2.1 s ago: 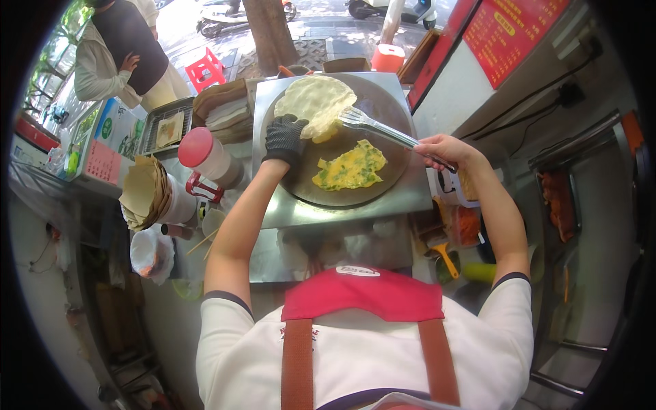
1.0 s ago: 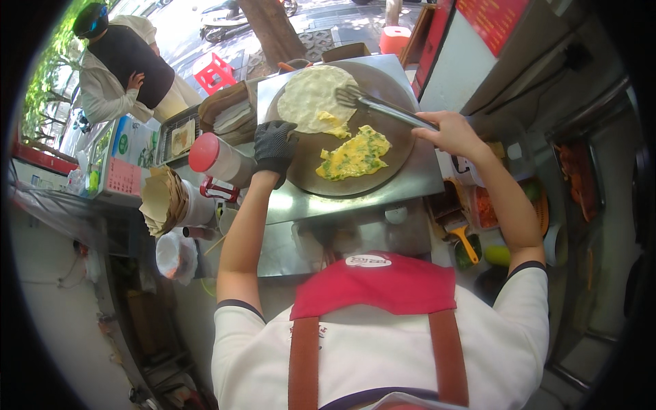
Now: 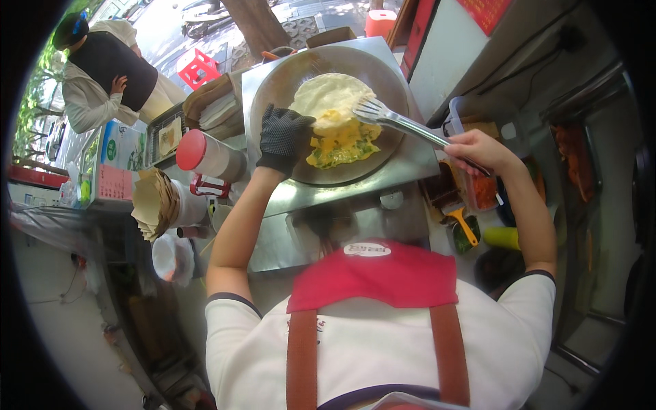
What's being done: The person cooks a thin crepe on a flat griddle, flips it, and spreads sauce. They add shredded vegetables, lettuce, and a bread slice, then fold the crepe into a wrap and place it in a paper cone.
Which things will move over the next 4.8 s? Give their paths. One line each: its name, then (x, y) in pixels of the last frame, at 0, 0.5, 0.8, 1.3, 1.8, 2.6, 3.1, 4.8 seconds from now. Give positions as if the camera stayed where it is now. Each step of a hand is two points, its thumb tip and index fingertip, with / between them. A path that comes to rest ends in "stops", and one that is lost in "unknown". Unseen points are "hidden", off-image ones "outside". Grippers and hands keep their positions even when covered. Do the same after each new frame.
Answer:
round thin crepe: (332, 102) (341, 123) (343, 119) (341, 122) (333, 131) stops
metal tongs: (415, 131) (429, 162) (408, 178) (404, 181) (398, 151) (400, 177) (375, 132) hidden
left hand: (309, 130)/(311, 124) (333, 163)/(333, 157) (329, 146)/(328, 142) (330, 152)/(330, 148) (330, 175)/(335, 165) (280, 210)/(280, 200) (283, 213)/(283, 203) (230, 210)/(227, 198)
right hand: (449, 150)/(447, 158) (458, 181)/(459, 188) (444, 200)/(437, 199) (437, 208)/(428, 197) (430, 185)/(423, 188) (436, 200)/(431, 180) (415, 170)/(413, 143) (400, 247)/(406, 238)

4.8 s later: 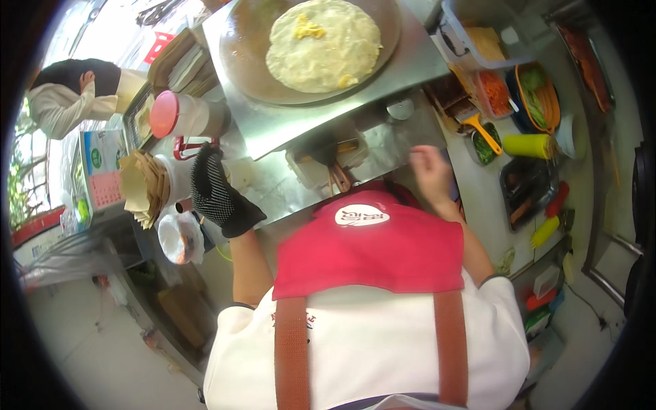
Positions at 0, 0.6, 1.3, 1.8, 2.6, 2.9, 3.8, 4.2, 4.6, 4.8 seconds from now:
metal tongs: hidden hidden hidden hidden hidden hidden hidden (544, 181) (543, 176) (534, 162)
wooden-handled metal spatula: (330, 161) (346, 159) (419, 158) (450, 46) outside (368, 65) (520, 188) (523, 167) (514, 165) hidden
left hand: (216, 160)/(210, 148) (267, 194)/(262, 184) (273, 168)/(271, 158) (293, 137)/(289, 124) (297, 126)/(295, 114) (279, 159)/(275, 150) (299, 149)/(290, 135) (368, 134)/(366, 117) (380, 129)/(380, 114) (392, 127)/(398, 113)
right hand: (423, 163)/(427, 152) (372, 164)/(373, 150) (442, 169)/(434, 154) (475, 67)/(469, 58) outside (394, 51)/(392, 59) (509, 204)/(499, 202) (514, 170)/(508, 171) (512, 175)/(524, 179) (517, 182)/(525, 190)

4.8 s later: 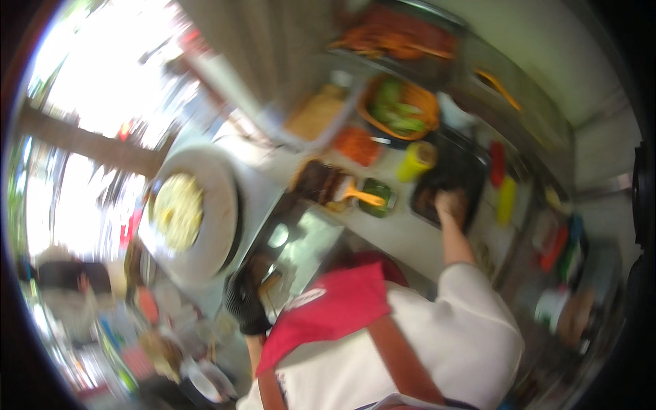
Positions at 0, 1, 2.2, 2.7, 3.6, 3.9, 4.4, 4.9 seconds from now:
round thin crepe: (178, 211) (167, 229) (167, 234) (169, 241) (168, 230) (167, 232) (177, 227) (190, 222)
yellow scallion omelette: hidden hidden (179, 240) (176, 253) (177, 235) (177, 236) (186, 231) (200, 226)
metal tongs: (435, 168) (205, 210) (237, 208) (209, 227) (218, 209) (232, 270) (209, 280) (393, 235)
left hand: (247, 276)/(244, 266) (226, 326)/(218, 321) (223, 319)/(218, 314) (221, 320)/(216, 314) (209, 321)/(205, 315) (209, 324)/(205, 318) (212, 324)/(208, 319) (213, 304)/(211, 299)
right hand: (444, 191)/(459, 188) (221, 211)/(227, 214) (255, 213)/(258, 216) (243, 238)/(229, 217) (234, 221)/(239, 222) (249, 279)/(255, 284) (229, 284)/(233, 285) (379, 266)/(396, 249)

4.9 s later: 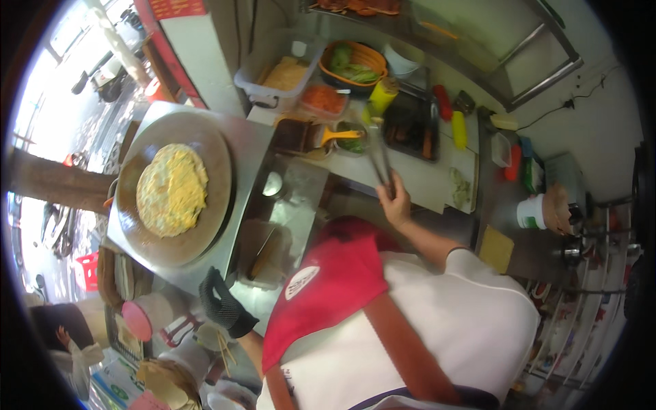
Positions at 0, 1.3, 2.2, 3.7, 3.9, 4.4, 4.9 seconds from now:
yellow squeeze bottle: (382, 96) (234, 86) (137, 143) (363, 96) stops
orange-handled sauce brush: (329, 135) (329, 135) (329, 135) (329, 135) (327, 137) (270, 99) (171, 145)
left hand: (217, 279)/(214, 272) (235, 267)/(225, 258) (228, 311)/(216, 307) (255, 216)/(251, 205) (255, 232)/(250, 223) (249, 271)/(241, 264) (235, 293)/(226, 287)
right hand: (377, 190)/(386, 171) (239, 84)/(238, 77) (147, 154)/(148, 124) (371, 108)/(358, 116) (360, 141)/(358, 136) (284, 88)/(275, 93) (166, 131)/(171, 141)

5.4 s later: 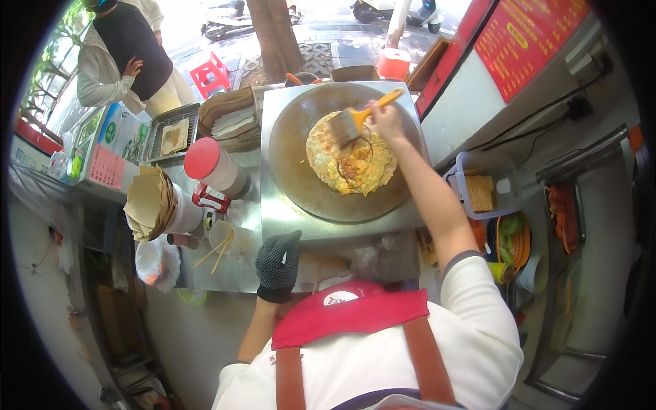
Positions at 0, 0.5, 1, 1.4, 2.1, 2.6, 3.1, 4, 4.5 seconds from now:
orange-handled sauce brush: (360, 116) (404, 119) (328, 154) (342, 191) (417, 143) (399, 160) (418, 156) (447, 261) (447, 261)
left hand: (294, 243)/(298, 234) (296, 246)/(299, 236) (291, 250)/(294, 240) (285, 255)/(287, 246) (294, 255)/(297, 247) (288, 261)/(292, 252) (293, 258)/(297, 249) (406, 259)/(411, 255) (462, 267)/(468, 265)
right hand: (375, 102)/(371, 111) (417, 110)/(409, 118) (339, 149)/(330, 147) (348, 204)/(340, 200) (438, 140)/(429, 142) (416, 151)/(407, 154) (440, 159)/(430, 160) (483, 312)/(489, 309) (503, 252)/(511, 241)

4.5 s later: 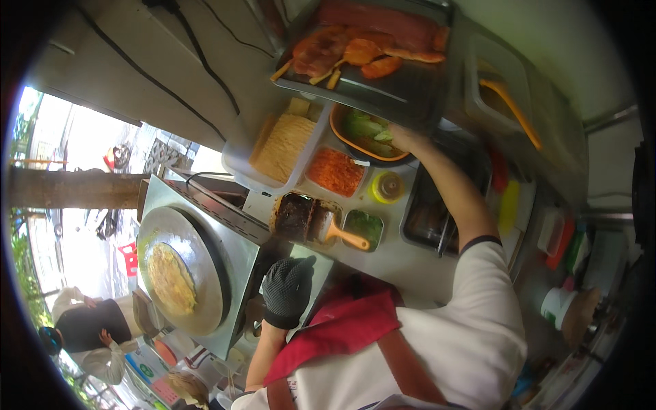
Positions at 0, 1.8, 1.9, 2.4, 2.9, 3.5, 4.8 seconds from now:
metal tongs: (447, 230) (447, 230) hidden hidden hidden hidden (464, 233)
green lettuce leaf: (377, 131) (265, 256) (227, 282) (228, 272) (187, 295) (144, 246) (148, 259)
green lettuce leaf: hidden (386, 130) (397, 126) (366, 152) (184, 295) (140, 248) (148, 255)
left hand: (307, 271)/(311, 262) (274, 268)/(268, 248) (249, 293)/(243, 282) (248, 283)/(249, 266) (206, 289)/(190, 280) (153, 245)/(145, 226) (135, 228)/(121, 212)
right hand: (391, 133)/(386, 113) (384, 125)/(385, 120) (394, 122)/(400, 110) (357, 184)/(351, 167) (251, 301)/(240, 289) (356, 284)/(353, 278) (437, 230)/(461, 221)

